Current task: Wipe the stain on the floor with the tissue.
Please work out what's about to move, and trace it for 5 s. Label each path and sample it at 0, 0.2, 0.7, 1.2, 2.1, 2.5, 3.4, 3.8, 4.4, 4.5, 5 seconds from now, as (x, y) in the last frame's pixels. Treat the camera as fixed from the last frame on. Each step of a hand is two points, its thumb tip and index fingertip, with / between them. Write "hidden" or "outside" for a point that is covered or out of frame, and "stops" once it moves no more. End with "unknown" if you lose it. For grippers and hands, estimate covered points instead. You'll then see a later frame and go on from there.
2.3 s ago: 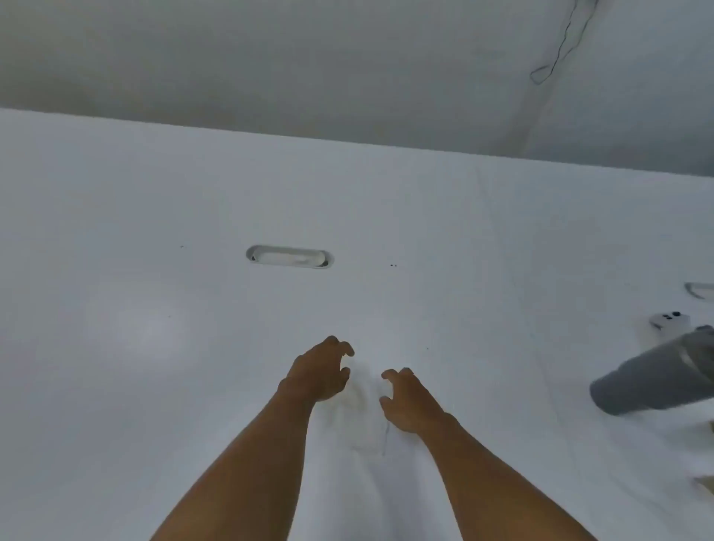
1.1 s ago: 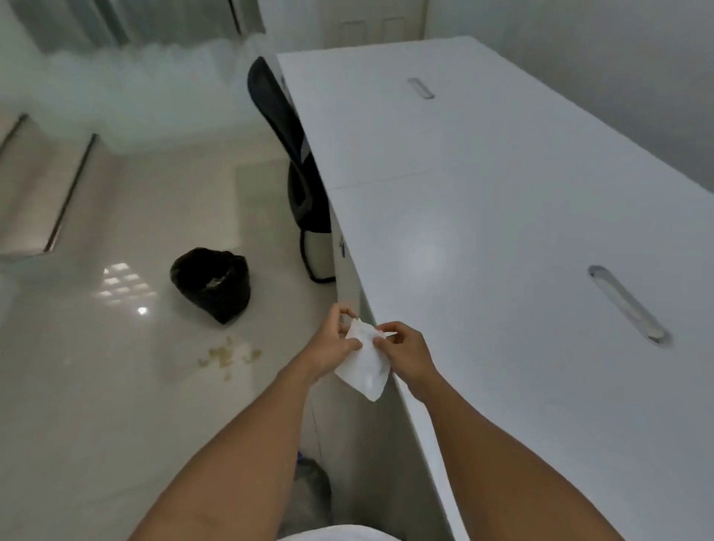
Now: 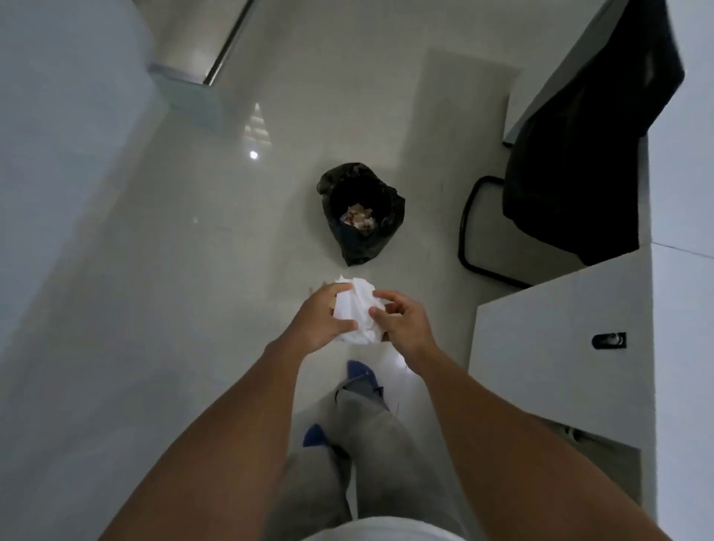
white paper tissue: (357, 310) (366, 294) (367, 315) (365, 317) (351, 306) (354, 307) (326, 289) (308, 282) (312, 331) (323, 330) (341, 283)
left hand: (360, 323)/(349, 286) (367, 305)/(358, 273) (361, 318)/(360, 303) (354, 317)/(353, 304) (322, 339)/(301, 324) (320, 338)/(301, 324) (307, 329)/(291, 316) (304, 328)/(291, 315) stops
right hand: (375, 309)/(375, 295) (376, 291)/(377, 281) (370, 314)/(369, 308) (372, 318)/(374, 308) (339, 328)/(346, 307) (341, 327)/(352, 307) (318, 308)/(322, 289) (301, 305)/(305, 283) (315, 351)/(308, 336) (326, 351)/(320, 335) (328, 302)/(337, 282)

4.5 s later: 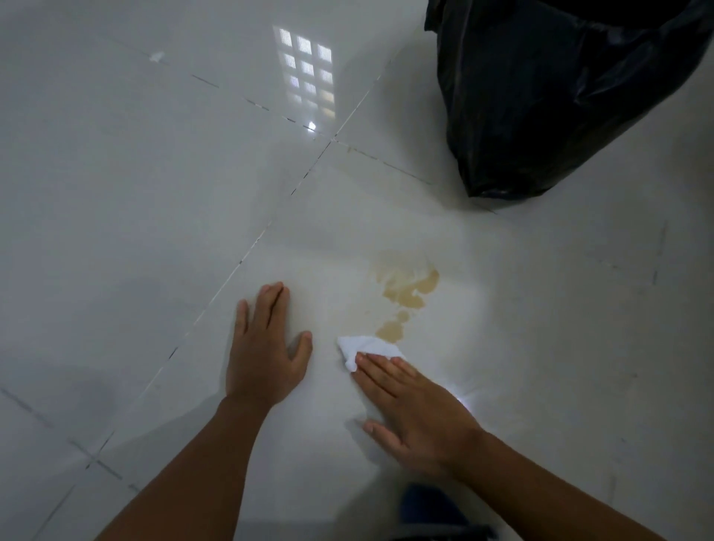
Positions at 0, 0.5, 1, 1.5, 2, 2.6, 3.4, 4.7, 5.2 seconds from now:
white paper tissue: (367, 351) (442, 235) (401, 309) (403, 316) (401, 268) (432, 285) (351, 330) (422, 380) (527, 392)
right hand: (361, 419)/(354, 362) (394, 277)/(426, 236) (382, 379)/(394, 315) (395, 379)/(397, 332) (375, 327)/(396, 281) (394, 343)/(428, 297) (337, 405)/(344, 344) (399, 441)/(426, 380) (485, 437)/(535, 390)

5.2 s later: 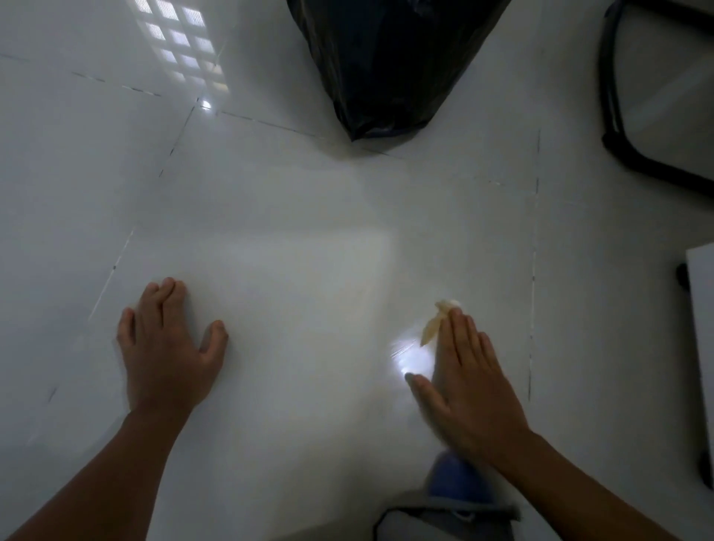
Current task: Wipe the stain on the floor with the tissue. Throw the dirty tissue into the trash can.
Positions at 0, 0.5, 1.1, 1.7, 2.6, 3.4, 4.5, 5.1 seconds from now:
white paper tissue: (442, 319) (352, 392) (443, 309) (379, 219) (248, 229) (362, 267) (293, 279) (346, 280)
right hand: (412, 372)/(449, 315) (346, 472)/(363, 393) (404, 349)/(448, 302) (350, 263)/(382, 221) (245, 280)/(259, 240) (356, 308)/(375, 276) (327, 291)/(291, 269) (337, 282)/(344, 283)

